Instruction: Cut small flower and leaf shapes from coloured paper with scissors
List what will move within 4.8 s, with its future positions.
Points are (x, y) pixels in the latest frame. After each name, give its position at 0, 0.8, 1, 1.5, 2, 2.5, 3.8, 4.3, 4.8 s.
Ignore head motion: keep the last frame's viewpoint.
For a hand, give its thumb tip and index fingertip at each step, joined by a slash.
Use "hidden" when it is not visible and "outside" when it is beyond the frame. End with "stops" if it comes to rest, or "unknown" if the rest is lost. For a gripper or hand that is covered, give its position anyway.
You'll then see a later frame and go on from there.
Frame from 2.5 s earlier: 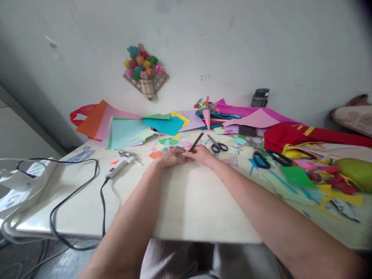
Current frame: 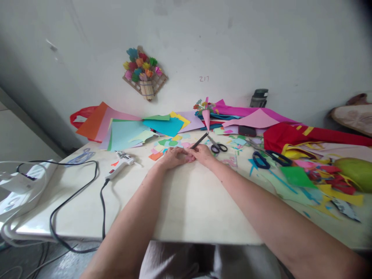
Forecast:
small pink paper piece: (191, 159) (189, 159) (189, 159) (190, 159) (190, 158) (190, 158) (192, 157) (191, 151) (191, 149)
right hand: (185, 150)/(187, 152) (183, 151)/(186, 153) (183, 151)/(186, 153) (184, 151)/(186, 153) (186, 149)/(188, 151) (186, 149)/(189, 151) (191, 143)/(192, 147) (196, 141)/(194, 143) (197, 141)/(195, 143)

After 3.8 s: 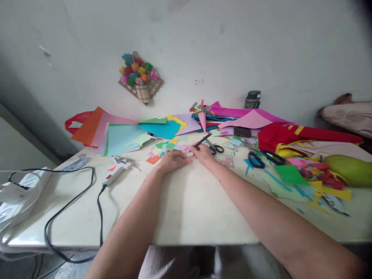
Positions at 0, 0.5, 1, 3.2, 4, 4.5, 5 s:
small pink paper piece: (188, 160) (188, 154) (188, 151) (188, 151) (188, 151) (190, 152) (193, 148)
left hand: (187, 162)/(184, 159) (188, 156)/(179, 155) (189, 157)/(182, 153) (184, 150)/(181, 153) (185, 153)/(184, 156) (188, 155)/(184, 161) unknown

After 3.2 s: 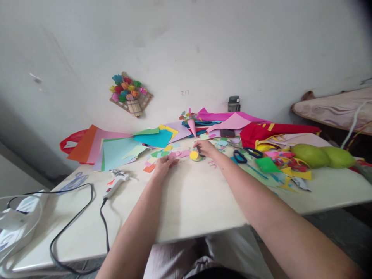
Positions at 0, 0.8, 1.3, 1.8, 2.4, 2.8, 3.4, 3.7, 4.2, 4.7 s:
black pen: hidden (196, 144) (193, 151) (194, 151) (192, 155) (191, 156) (195, 151) (207, 141) (204, 144) (203, 145)
small pink paper piece: (180, 156) (180, 156) (181, 157) (184, 153) (181, 157) (181, 156) (185, 152) (195, 138) (194, 141) (192, 142)

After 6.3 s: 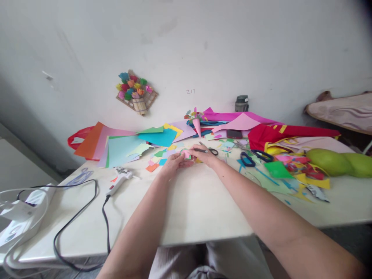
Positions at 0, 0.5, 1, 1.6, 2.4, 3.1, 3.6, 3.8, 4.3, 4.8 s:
black pen: (199, 150) (198, 152) (199, 150) (197, 152) (199, 152) (188, 165) stops
small black-handled scissors: (210, 150) (210, 150) (210, 150) (210, 150) (210, 150) (206, 149) (204, 149) (205, 147) (187, 154) (184, 154)
small pink paper piece: (187, 155) (186, 156) (185, 157) (184, 155) (181, 157) (180, 154) stops
small green paper piece: (191, 157) (192, 159) (193, 158) (188, 158) (184, 159) hidden hidden hidden hidden hidden
left hand: (187, 153)/(189, 156) (188, 156)/(184, 159) (188, 156)/(183, 160) (185, 154)/(181, 158) (184, 158)/(179, 160) (182, 152)/(178, 156) (182, 151)/(177, 156) (181, 151)/(178, 155) stops
right hand: (187, 150)/(190, 154) (186, 153)/(191, 156) (187, 150)/(191, 155) (185, 153)/(188, 156) (192, 155)/(189, 151) (200, 151)/(196, 145) (209, 153)/(207, 149) (210, 149)/(208, 145) (187, 154)/(190, 156) (186, 155)/(189, 159)

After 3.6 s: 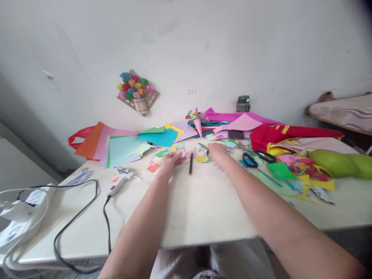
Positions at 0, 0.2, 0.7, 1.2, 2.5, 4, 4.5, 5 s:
small black-handled scissors: (207, 149) (208, 147) (194, 154) (192, 154) (192, 156) (192, 156) (195, 155) (195, 158)
left hand: (183, 152)/(179, 157) (182, 151)/(179, 155) (181, 150)/(178, 153) (180, 151)/(177, 154) (180, 152)/(177, 155) (180, 151)/(176, 155) (184, 156)/(180, 158) (185, 160)/(182, 160)
right hand: (211, 153)/(209, 150) (211, 149)/(210, 145) (188, 154)/(192, 156) (188, 155)/(190, 159) (192, 157)/(195, 160) (190, 158)/(194, 160) (192, 158)/(196, 160) (194, 161)/(201, 161)

